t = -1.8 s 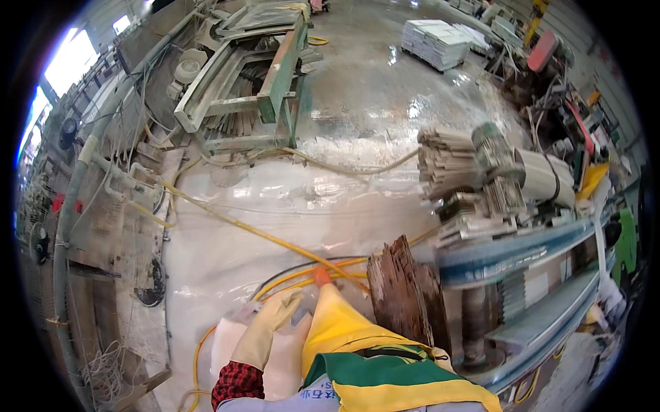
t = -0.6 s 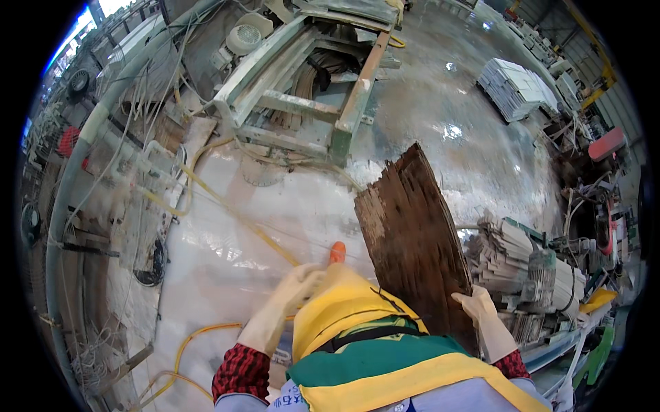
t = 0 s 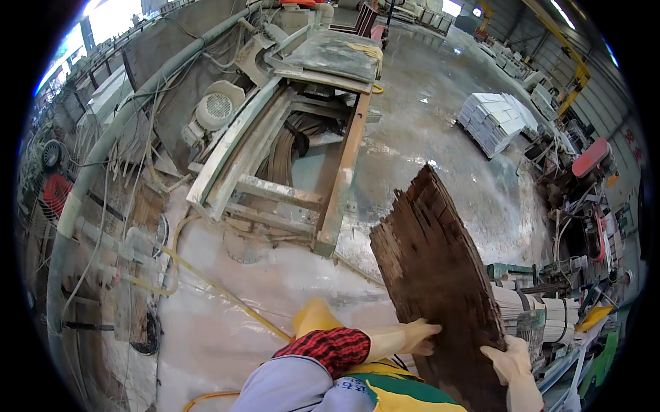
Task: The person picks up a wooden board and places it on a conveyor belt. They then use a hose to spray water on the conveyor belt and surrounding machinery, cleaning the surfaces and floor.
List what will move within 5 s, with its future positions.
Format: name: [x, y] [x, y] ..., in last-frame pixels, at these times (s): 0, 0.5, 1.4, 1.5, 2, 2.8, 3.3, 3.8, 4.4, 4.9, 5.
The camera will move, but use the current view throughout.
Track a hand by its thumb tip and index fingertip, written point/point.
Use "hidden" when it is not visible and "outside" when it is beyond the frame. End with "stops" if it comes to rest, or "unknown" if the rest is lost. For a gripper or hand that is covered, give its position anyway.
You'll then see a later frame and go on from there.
large worn plywood board: [443, 288] [370, 157] [283, 179] [288, 174] [366, 185] stops
smaller dark splintered plywood board: outside outside outside outside outside outside outside outside outside [436, 393] [451, 365]
left hand: [439, 326]/[435, 327] [450, 198]/[456, 183] [226, 260]/[231, 256] [206, 280]/[211, 275] [217, 209]/[214, 191] [340, 235]/[364, 223] [341, 280]/[352, 267] [336, 337]/[340, 330] [329, 364]/[334, 356] [408, 349]/[391, 359] [426, 325]/[412, 340]
right hand: [485, 351]/[490, 344] [503, 263]/[502, 221] [320, 218]/[308, 199] [324, 226]/[313, 204] [335, 248]/[334, 233] outside outside outside outside outside [453, 401]/[461, 392]

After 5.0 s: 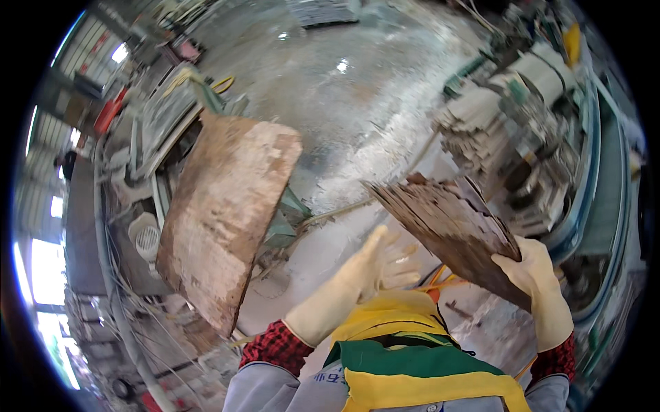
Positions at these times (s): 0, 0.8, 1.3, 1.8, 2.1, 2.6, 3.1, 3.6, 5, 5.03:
smaller dark splintered plywood board: [454, 235] [312, 160] [209, 175] [198, 244] [214, 249] [222, 220] hidden hidden hidden hidden
left hand: [381, 227]/[403, 239] [230, 161]/[247, 158] [147, 203]/[157, 179] [195, 321]/[198, 303] [199, 341]/[195, 337] [310, 238]/[311, 219] [453, 275]/[463, 266] [551, 296]/[554, 292] [564, 383]/[560, 385] [564, 386]/[560, 387]
right hand: [500, 260]/[502, 241] [365, 198]/[296, 160] [238, 171]/[161, 160] [231, 277]/[214, 275] [263, 280]/[240, 277] [423, 261]/[426, 251] [491, 375]/[488, 373] [500, 370]/[496, 368] [494, 401]/[487, 401] [496, 404]/[489, 403]

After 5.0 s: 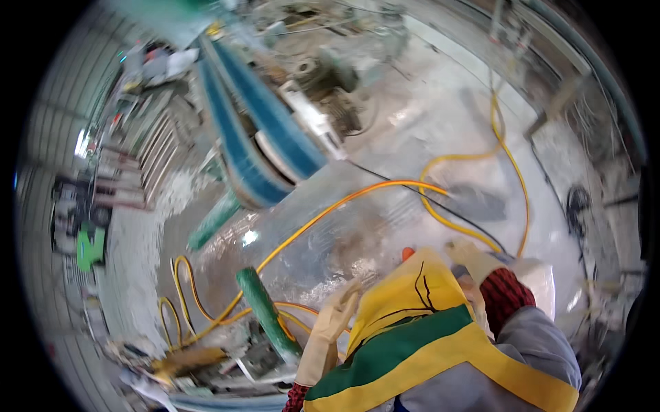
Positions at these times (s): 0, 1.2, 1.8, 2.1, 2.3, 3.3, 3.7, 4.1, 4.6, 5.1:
yellow water hose with red stripe: [353, 196] [353, 196] [396, 196] [394, 195] [397, 196] [375, 204] [344, 213] [332, 204] [353, 219] [352, 216]
left hand: [357, 298]/[356, 282] [272, 118]/[269, 113] [299, 117]/[295, 112] [304, 115]/[300, 111] [304, 117]/[300, 112] [305, 111]/[301, 106] [298, 109]/[294, 103] [293, 108]/[289, 101] [295, 106]/[291, 99] [293, 125]/[294, 113]
right hand: [445, 249]/[449, 246] [404, 212]/[401, 209] [407, 189]/[411, 191] [408, 184]/[405, 188] [411, 184]/[409, 190] [399, 187]/[390, 191] [371, 196]/[358, 190] [362, 188]/[348, 183] [381, 210]/[368, 200] [366, 208]/[353, 202]

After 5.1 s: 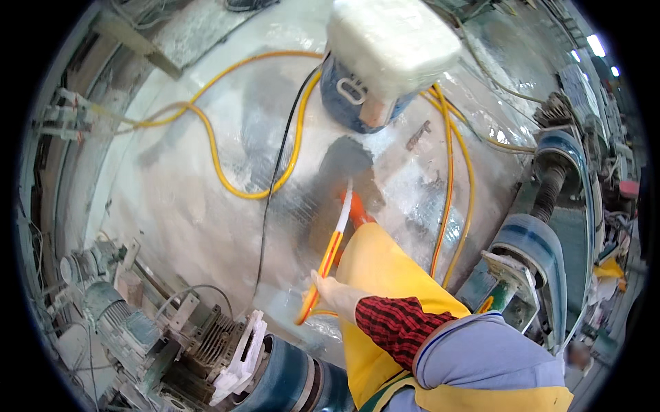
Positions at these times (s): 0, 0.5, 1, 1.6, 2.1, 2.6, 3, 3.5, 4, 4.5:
yellow water hose with red stripe: [322, 274] [357, 317] [359, 313] [309, 290] [323, 287] [335, 255] [346, 263] [374, 315] [391, 332] [404, 332]
left hand: [251, 398]/[236, 399] [345, 342]/[337, 336] [346, 357]/[350, 361] [317, 337]/[303, 342] [314, 320]/[297, 321] [324, 300]/[302, 297] [325, 306]/[305, 299] [376, 332]/[357, 326] [394, 341]/[376, 334] [384, 351]/[370, 344]
right hand: [313, 271]/[310, 286] [358, 307]/[348, 325] [372, 286]/[363, 296] [484, 265]/[474, 261] [487, 326]/[478, 321] [478, 338]/[470, 330] [467, 376]/[458, 371] [482, 368]/[476, 361] [462, 382]/[457, 377] [470, 387]/[466, 382]

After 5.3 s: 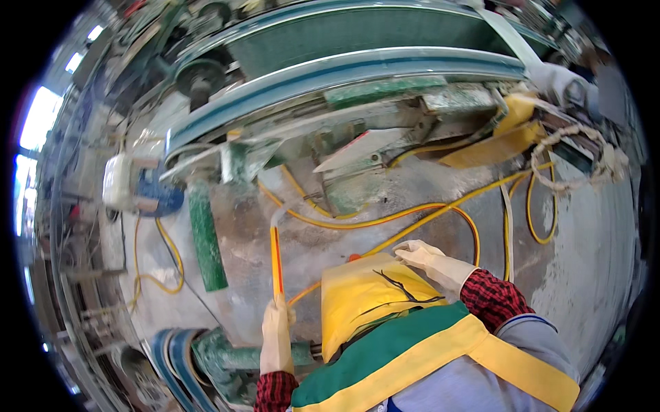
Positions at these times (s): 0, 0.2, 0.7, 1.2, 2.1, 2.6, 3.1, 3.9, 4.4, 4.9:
yellow water hose with red stripe: [277, 278] [290, 270] [328, 281] [352, 313] [373, 301] [394, 287] [426, 262] [420, 264] [406, 278] [443, 257]
left hand: [279, 295]/[289, 305] [294, 282]/[307, 290] [347, 307]/[354, 303] [396, 322]/[396, 316] [401, 359]/[397, 356] [402, 355]/[398, 352] [409, 335]/[399, 335] [414, 334]/[406, 330] [412, 342]/[407, 340] [427, 337]/[425, 325]
right hand: [399, 251]/[396, 250] [393, 251]/[394, 247] [321, 254]/[312, 267] [349, 297]/[345, 312] [353, 237]/[335, 259] [382, 224]/[363, 243] [435, 187]/[415, 202] [412, 185]/[397, 205] [380, 204]/[370, 226] [425, 167]/[415, 187]

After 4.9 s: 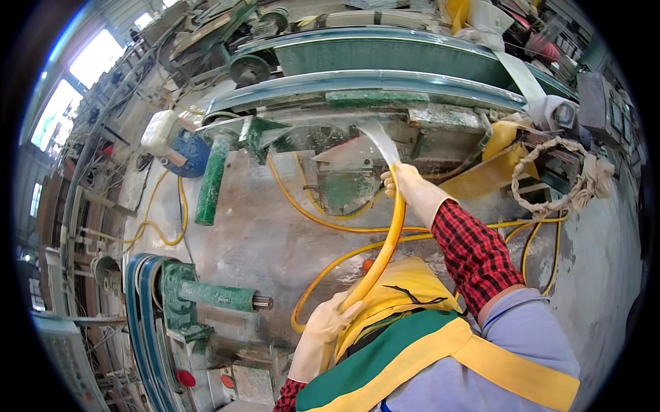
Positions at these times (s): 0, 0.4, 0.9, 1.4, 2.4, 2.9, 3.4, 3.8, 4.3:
yellow water hose with red stripe: [393, 237] [393, 221] [399, 234] [434, 233] [366, 229] [397, 139] [461, 81] [484, 99] [476, 85]
left hand: [356, 309]/[358, 296] [366, 291]/[358, 282] [368, 289]/[359, 287] [385, 272]/[379, 266] [330, 293]/[328, 295] [351, 194]/[347, 160] [447, 79]/[437, 74] [454, 101]/[448, 108] [456, 73]/[451, 76]
right hand: [397, 160]/[385, 176] [383, 152]/[377, 166] [404, 180]/[396, 186] [462, 189]/[449, 193] [371, 166]/[362, 179] [402, 81]/[399, 90] [460, 55]/[458, 62] [490, 83]/[491, 89] [460, 79]/[463, 85]

